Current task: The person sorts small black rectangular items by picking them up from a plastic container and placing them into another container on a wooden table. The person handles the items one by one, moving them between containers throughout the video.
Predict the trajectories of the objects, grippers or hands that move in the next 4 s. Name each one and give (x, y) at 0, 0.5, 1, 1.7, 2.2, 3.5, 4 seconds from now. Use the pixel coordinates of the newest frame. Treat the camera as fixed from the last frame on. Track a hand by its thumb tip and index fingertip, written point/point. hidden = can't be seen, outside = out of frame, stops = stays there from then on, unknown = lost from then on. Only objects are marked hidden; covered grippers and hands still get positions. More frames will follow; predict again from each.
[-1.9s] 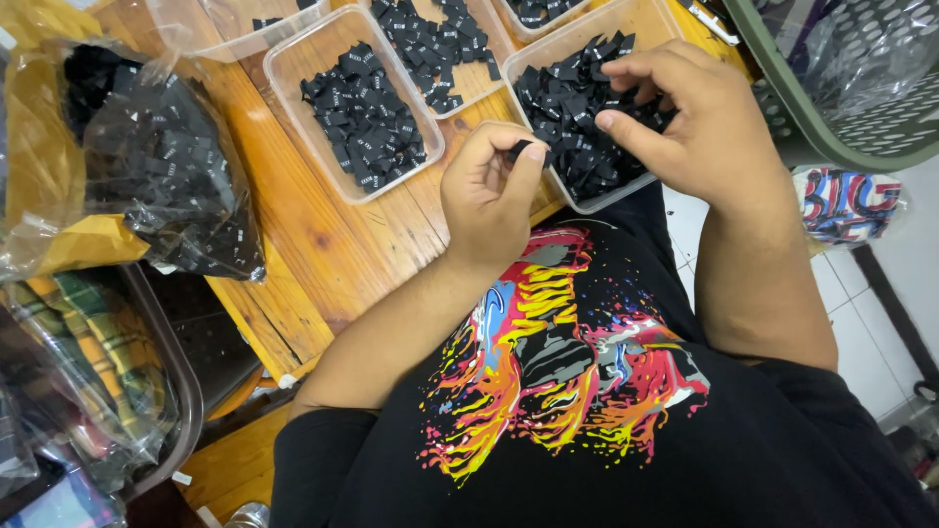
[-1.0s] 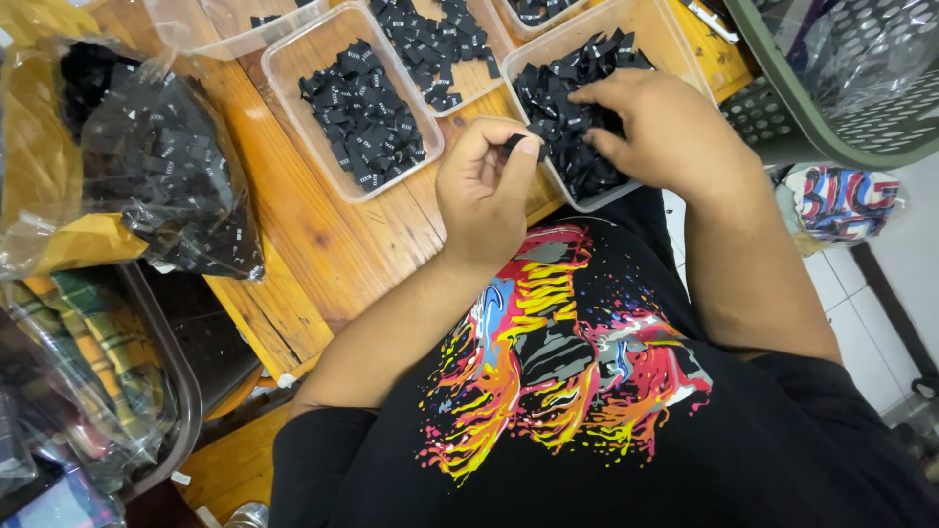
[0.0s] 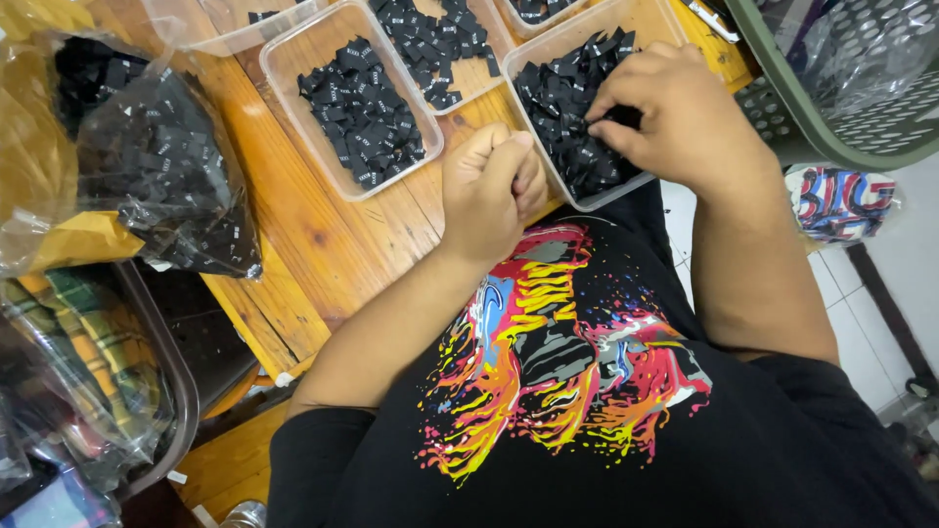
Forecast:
bunch of small black labels: (519, 179) (517, 207) (512, 192) (507, 177) hidden (513, 149) hidden
small black label: hidden hidden (568, 107) (574, 102) (553, 138) hidden hidden
left hand: (527, 137)/(508, 181) (538, 185)/(510, 177) (534, 167)/(532, 157) (511, 128)/(530, 143) (533, 122)/(536, 141) (526, 167)/(531, 150) (526, 143)/(538, 146)
right hand: (600, 134)/(596, 121) (570, 115)/(553, 94) (582, 107)/(568, 101) (580, 111)/(573, 48) (560, 141)/(551, 79) (573, 180)/(552, 89) (622, 93)/(605, 59)

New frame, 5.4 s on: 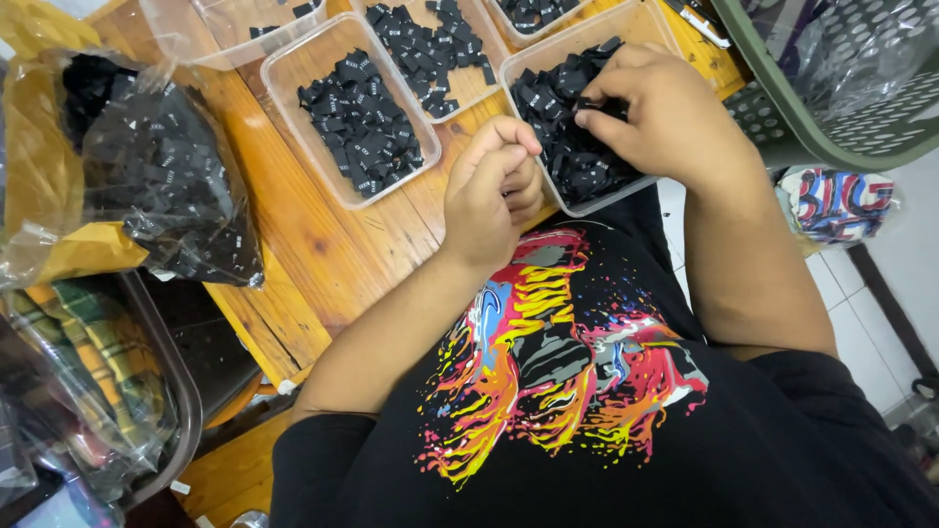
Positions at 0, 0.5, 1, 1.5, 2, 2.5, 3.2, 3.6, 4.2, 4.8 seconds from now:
bunch of small black labels: hidden (515, 160) (519, 174) (520, 176) (520, 176) (523, 179) (524, 181) (525, 181) (511, 180) (520, 183)
small black label: (584, 106) (589, 103) (576, 117) (586, 109) (588, 97) (567, 135) hidden hidden hidden hidden
left hand: (518, 148)/(533, 152) (541, 160)/(551, 160) (553, 162)/(558, 169) (554, 164)/(562, 169) (554, 163)/(562, 169) (559, 170)/(564, 173) (559, 169)/(565, 176) (561, 170)/(568, 176) (544, 161)/(553, 171) (552, 168)/(563, 177)
right hand: (579, 119)/(584, 105) (585, 122)/(567, 81) (573, 136)/(587, 109) (581, 111)/(584, 108) (573, 104)/(588, 100) (563, 143)/(578, 136) (557, 141)/(576, 135) (555, 141)/(565, 138) (549, 144)/(556, 143) (548, 149)/(551, 146)

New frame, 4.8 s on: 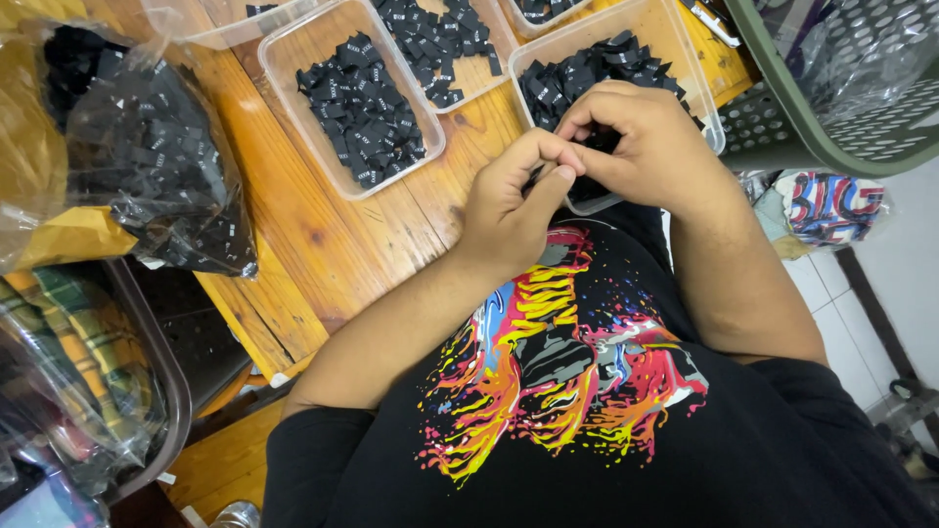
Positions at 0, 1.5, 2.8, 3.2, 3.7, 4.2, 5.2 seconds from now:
bunch of small black labels: (531, 180) (536, 181) (474, 173) (477, 174) (488, 174) (496, 178) (507, 186)
left hand: (565, 165)/(576, 175) (573, 169)/(579, 181) (452, 127)/(488, 172) (459, 127)/(491, 173) (485, 128)/(501, 170) (498, 131)/(507, 168) (530, 177)/(504, 184)
right hand: (557, 145)/(561, 142) (555, 148)/(561, 141) (598, 134)/(595, 106) (591, 142)/(580, 104) (605, 126)/(602, 100) (600, 115)/(619, 110) (640, 89)/(654, 74)

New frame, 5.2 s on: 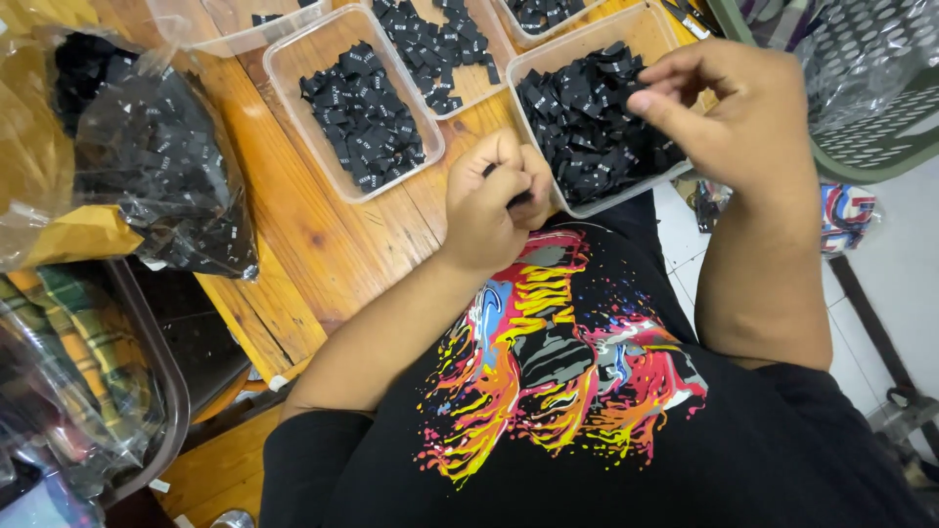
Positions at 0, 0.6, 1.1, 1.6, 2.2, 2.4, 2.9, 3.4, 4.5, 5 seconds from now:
bunch of small black labels: (506, 188) (510, 179) (516, 184) (518, 183) (521, 181) (525, 182) hidden hidden hidden hidden
small black label: hidden hidden hidden (634, 79) (626, 99) (627, 104) hidden hidden hidden hidden
left hand: (529, 179)/(503, 185) (553, 190)/(517, 195) (565, 179)/(533, 189) (547, 156)/(531, 187) (532, 144)/(534, 178) (539, 145)/(534, 178) (548, 154)/(546, 184) (550, 155)/(547, 186) (557, 162)/(556, 191) (567, 166)/(566, 197)
right hand: (634, 95)/(647, 81) (661, 133)/(659, 84) (613, 140)/(598, 117) (637, 92)/(627, 56) (626, 106)/(625, 67) (626, 116)/(634, 42) (620, 95)/(632, 64) (644, 146)/(654, 108) (629, 136)/(613, 105) (631, 122)/(614, 96)

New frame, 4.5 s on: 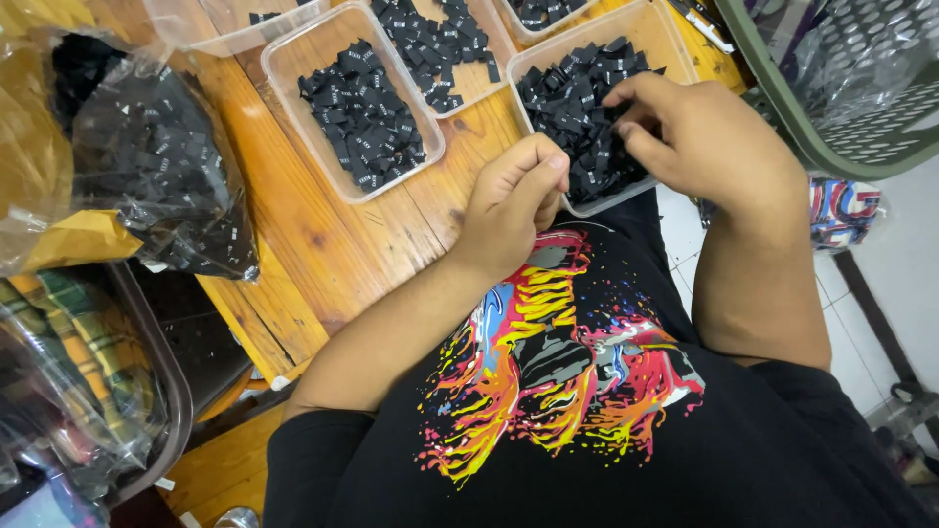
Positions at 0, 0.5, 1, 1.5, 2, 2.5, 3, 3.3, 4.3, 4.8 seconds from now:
bunch of small black labels: hidden hidden (548, 197) (498, 171) (499, 170) (501, 172) (501, 172) (502, 173) hidden hidden
small black label: hidden hidden hidden hidden hidden (625, 97) (642, 82) (642, 103) hidden hidden
left hand: (558, 161)/(558, 191) (568, 166)/(567, 196) (594, 186)/(580, 207) (492, 130)/(508, 176) (491, 130)/(511, 177) (494, 130)/(515, 177) (496, 133)/(515, 177) (495, 132)/(515, 178) (527, 139)/(540, 181) (526, 139)/(537, 181)
right hand: (631, 133)/(615, 101) (633, 119)/(616, 92) (603, 158)/(576, 119) (626, 105)/(609, 98) (630, 96)/(612, 90) (640, 89)/(633, 89) (649, 91)/(649, 60) (647, 89)/(649, 55) unknown

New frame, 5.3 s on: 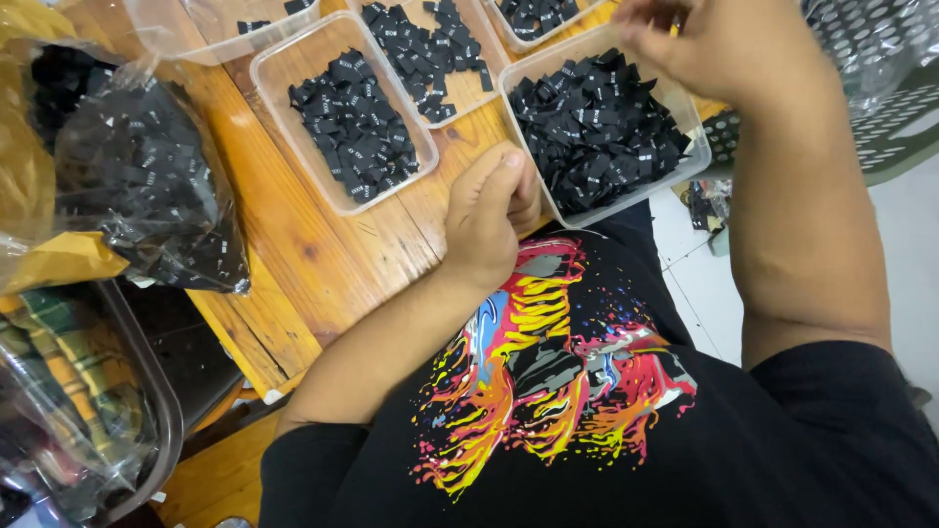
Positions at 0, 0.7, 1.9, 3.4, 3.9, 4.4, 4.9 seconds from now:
bunch of small black labels: hidden hidden (530, 195) (570, 243) hidden hidden hidden
left hand: (516, 161)/(517, 202) (517, 162)/(519, 202) (579, 181)/(572, 190) (615, 236)/(571, 261) (597, 235)/(625, 246) (582, 242)/(618, 256) (578, 243)/(613, 259)
right hand: (630, 51)/(622, 43) (631, 111)/(624, 99) (587, 163)/(593, 163) (604, 125)/(595, 103) (585, 124)/(585, 120) (608, 107)/(612, 105) (619, 97)/(619, 93)

